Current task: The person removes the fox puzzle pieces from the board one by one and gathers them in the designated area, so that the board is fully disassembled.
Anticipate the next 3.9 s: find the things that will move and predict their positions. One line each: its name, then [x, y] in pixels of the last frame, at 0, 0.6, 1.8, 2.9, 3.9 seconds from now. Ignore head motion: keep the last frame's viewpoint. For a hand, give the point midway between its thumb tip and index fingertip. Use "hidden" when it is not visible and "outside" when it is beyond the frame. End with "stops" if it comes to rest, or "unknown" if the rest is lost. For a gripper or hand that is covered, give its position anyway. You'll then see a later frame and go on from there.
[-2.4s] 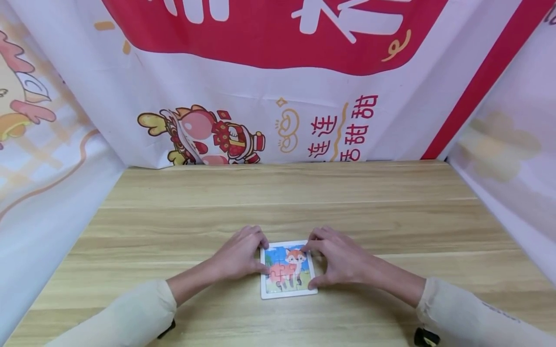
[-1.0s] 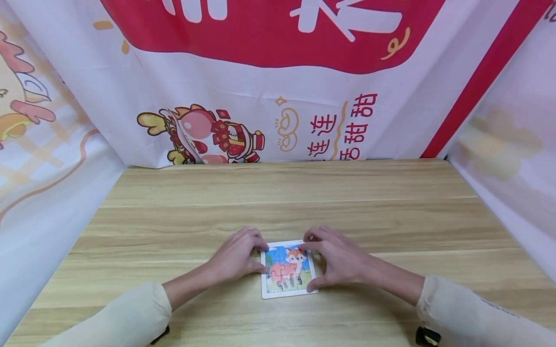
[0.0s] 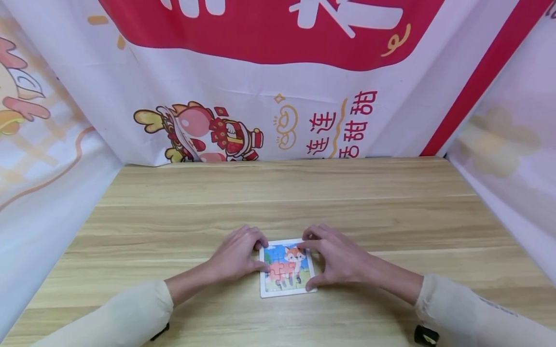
blue and green corner puzzle piece: [270, 253] [270, 253] [270, 252] [271, 247] [266, 224]
left hand: [264, 258] [264, 257] [265, 256] [264, 242] [260, 217]
right hand: [295, 266] [291, 267] [287, 274] [287, 274] [293, 270]

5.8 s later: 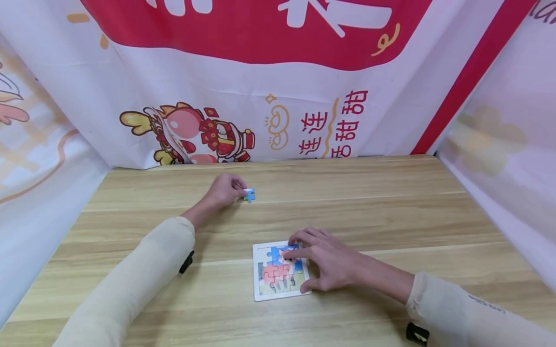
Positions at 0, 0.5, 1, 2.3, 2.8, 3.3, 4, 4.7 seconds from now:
left hand: [243, 191] [244, 193] [246, 193] [263, 246] [264, 255] [265, 255] [265, 254] [267, 250]

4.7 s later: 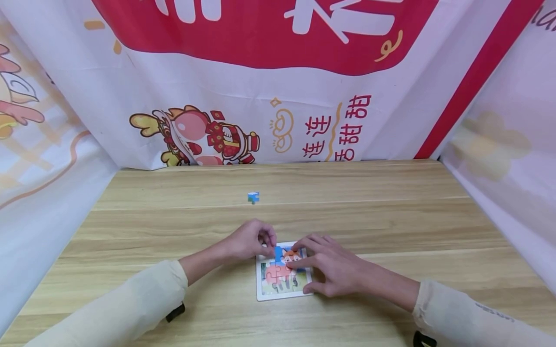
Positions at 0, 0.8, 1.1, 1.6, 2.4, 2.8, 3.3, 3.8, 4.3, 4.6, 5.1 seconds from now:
blue puzzle piece with fox ear: [281, 253] [282, 252] [281, 251] [279, 232] [274, 210] [275, 201] [276, 196] stops
left hand: [271, 250] [275, 248] [274, 247] [271, 227] [268, 207] [267, 198] [268, 193] [268, 191] [268, 192] [267, 193] [268, 197]

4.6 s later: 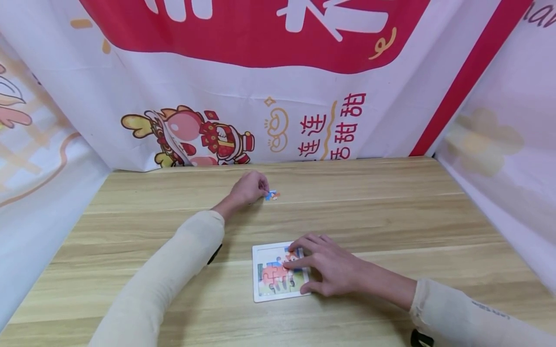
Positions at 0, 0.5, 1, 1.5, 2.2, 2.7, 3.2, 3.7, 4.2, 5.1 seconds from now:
left hand: [263, 194] [264, 197] [263, 217] [269, 240] [275, 265] stops
right hand: [286, 276] [286, 276] [287, 278] [292, 261] [288, 254] [284, 252] [284, 252] [285, 252] stops

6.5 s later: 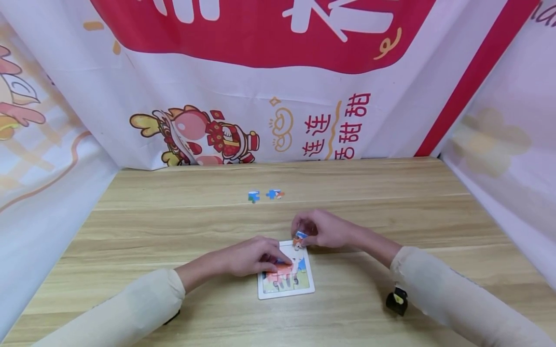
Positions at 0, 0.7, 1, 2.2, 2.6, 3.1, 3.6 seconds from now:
fox face corner puzzle piece: [299, 240] [303, 223] [305, 219] [298, 197] [295, 194] stops
right hand: [292, 239] [297, 220] [300, 215] [295, 194] [291, 189] stops

